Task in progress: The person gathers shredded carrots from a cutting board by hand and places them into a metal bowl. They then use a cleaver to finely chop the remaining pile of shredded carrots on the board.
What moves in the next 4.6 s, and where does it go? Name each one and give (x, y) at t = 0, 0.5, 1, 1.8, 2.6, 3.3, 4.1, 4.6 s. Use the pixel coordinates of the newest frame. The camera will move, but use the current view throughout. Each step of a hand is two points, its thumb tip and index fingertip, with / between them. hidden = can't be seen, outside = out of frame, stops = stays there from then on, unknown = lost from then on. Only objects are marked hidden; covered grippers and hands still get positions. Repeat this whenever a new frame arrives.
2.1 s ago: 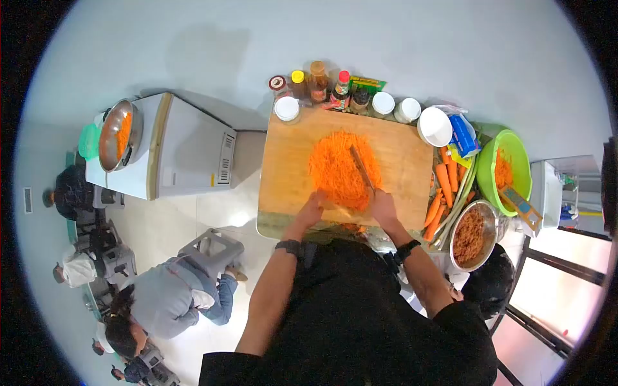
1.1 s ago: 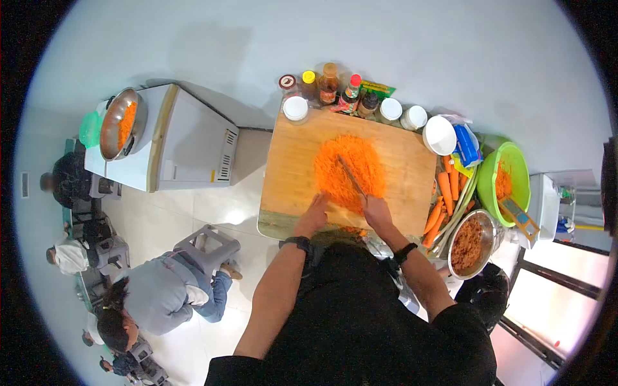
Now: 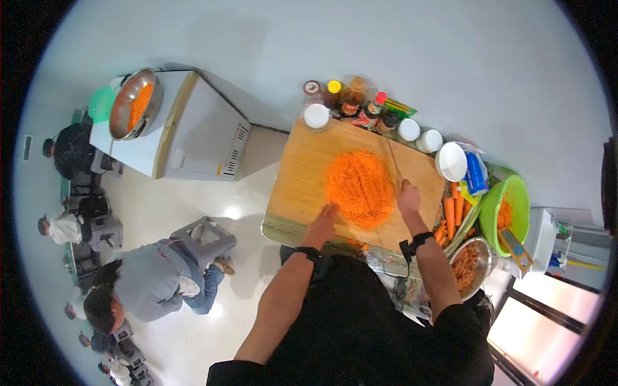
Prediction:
metal cleaver: (394, 162) (370, 179) (362, 185) (377, 184) (352, 216) (380, 209) (385, 188) (384, 186)
pile of shredded carrots: (360, 188) (357, 194) (353, 197) (347, 191) (357, 192) stops
left hand: (330, 226)/(338, 205) (328, 226)/(337, 205) (331, 224)/(338, 208) (330, 217)/(335, 208) (344, 184)/(346, 180) (331, 187)/(331, 183) (331, 201)/(329, 194) (317, 205)/(321, 193)
right hand: (397, 181)/(402, 187) (379, 189)/(385, 191) (371, 194)/(380, 199) (374, 207)/(377, 215) (368, 226)/(370, 229) (399, 216)/(408, 219) (377, 207)/(374, 217) (382, 209)/(381, 221)

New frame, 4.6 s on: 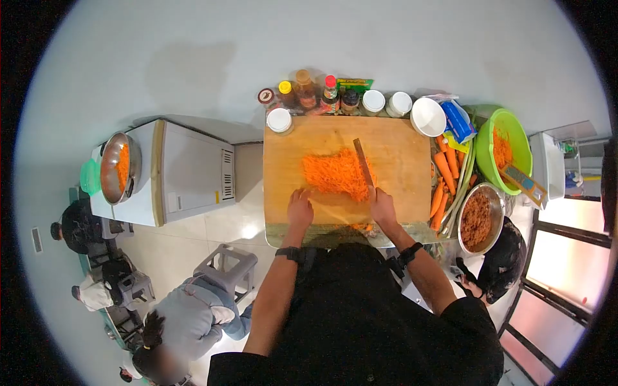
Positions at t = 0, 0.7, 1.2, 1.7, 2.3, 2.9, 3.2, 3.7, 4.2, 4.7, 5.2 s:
metal cleaver: (364, 164) (365, 166) (366, 167) (362, 174) (376, 162) (367, 171) (354, 173) (354, 173) (348, 172) (353, 168) (358, 169)
left hand: (307, 202)/(307, 190) (301, 221)/(303, 198) (302, 219)/(305, 199) (300, 221)/(305, 199) (299, 220)/(305, 197) (297, 221)/(305, 199) (296, 221)/(305, 198) (298, 219)/(304, 198) stops
right hand: (369, 187)/(373, 199) (374, 187)/(380, 195) (375, 187)/(381, 198) (372, 195)/(377, 203) (383, 187)/(385, 196) (378, 190)/(382, 197) (364, 192)/(370, 197) (365, 199)/(368, 193) (365, 200)/(359, 189) (362, 197)/(367, 193) (369, 187)/(377, 193)

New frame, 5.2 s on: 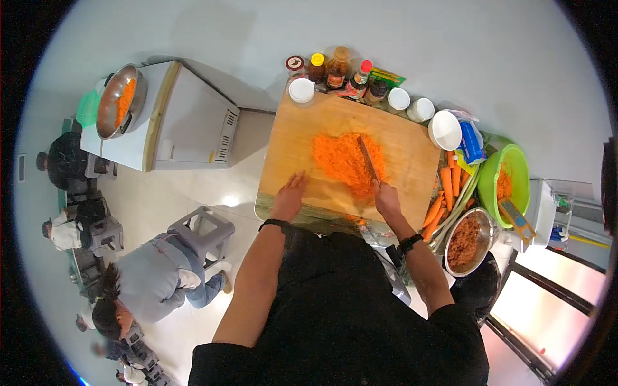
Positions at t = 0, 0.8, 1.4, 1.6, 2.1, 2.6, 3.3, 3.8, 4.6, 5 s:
metal cleaver: (368, 160) (378, 160) (373, 163) (374, 161) (364, 162) (360, 162) (350, 162) (348, 160) (343, 157) (342, 154)
right hand: (375, 180)/(380, 189) (381, 184)/(384, 190) (381, 185)/(386, 192) (382, 185)/(387, 191) (372, 184)/(377, 192) (368, 187)/(373, 190) (358, 185)/(365, 188) (357, 187)/(363, 188) (351, 181)/(360, 185) (350, 177)/(358, 187)

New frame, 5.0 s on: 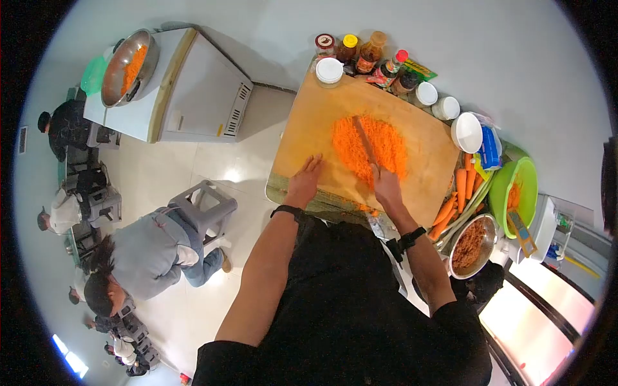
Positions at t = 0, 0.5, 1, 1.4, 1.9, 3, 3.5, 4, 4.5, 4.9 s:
metal cleaver: (365, 142) (363, 142) (359, 143) (355, 145) (352, 148) (347, 153) (346, 151) (340, 155) (338, 157) (318, 168)
right hand: (371, 167)/(377, 178) (368, 172)/(375, 177) (367, 169)/(374, 178) (364, 170)/(372, 178) (362, 170)/(371, 180) (360, 173)/(369, 181) (358, 175)/(368, 183) (353, 176)/(364, 185) (354, 181)/(362, 187) (335, 187)/(343, 198)

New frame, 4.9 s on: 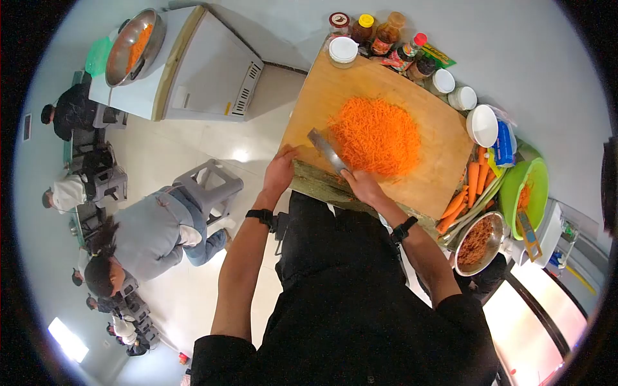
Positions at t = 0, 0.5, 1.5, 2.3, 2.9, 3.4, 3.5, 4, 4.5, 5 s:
metal cleaver: (327, 151) (355, 139) (345, 162) (398, 164) (445, 150) (438, 140) (445, 130) (408, 124) (400, 121) (390, 99)
left hand: (289, 163)/(297, 154) (290, 171)/(299, 158) stops
right hand: (344, 171)/(352, 183) (366, 162)/(374, 173) (359, 183)/(366, 191) (418, 179)/(426, 183) (442, 172)/(443, 174) (437, 161)/(437, 167) (440, 152)/(442, 157) (419, 144)/(422, 145) (416, 144)/(416, 139) (409, 116)/(414, 123)

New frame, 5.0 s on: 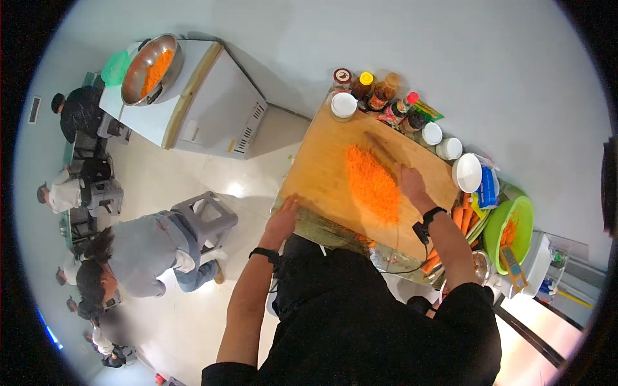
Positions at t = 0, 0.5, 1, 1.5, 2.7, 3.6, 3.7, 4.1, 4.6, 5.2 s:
metal cleaver: (382, 152) (360, 137) (353, 143) (349, 169) (387, 192) (368, 177) (367, 179) (355, 181) (359, 182) (364, 177)
left hand: (289, 217)/(297, 202) (288, 218)/(295, 202) (288, 217)/(296, 203) (291, 218)/(297, 202) (294, 202)/(306, 193) (296, 212)/(308, 192) stops
right hand: (398, 167)/(403, 173) (385, 144)/(389, 149) (381, 150)/(385, 151) (375, 166)/(385, 171) (383, 214)/(382, 225) (373, 206)/(379, 201) (371, 206)/(377, 198) (364, 209)/(368, 196) (368, 209)/(371, 199) (370, 208)/(375, 196)

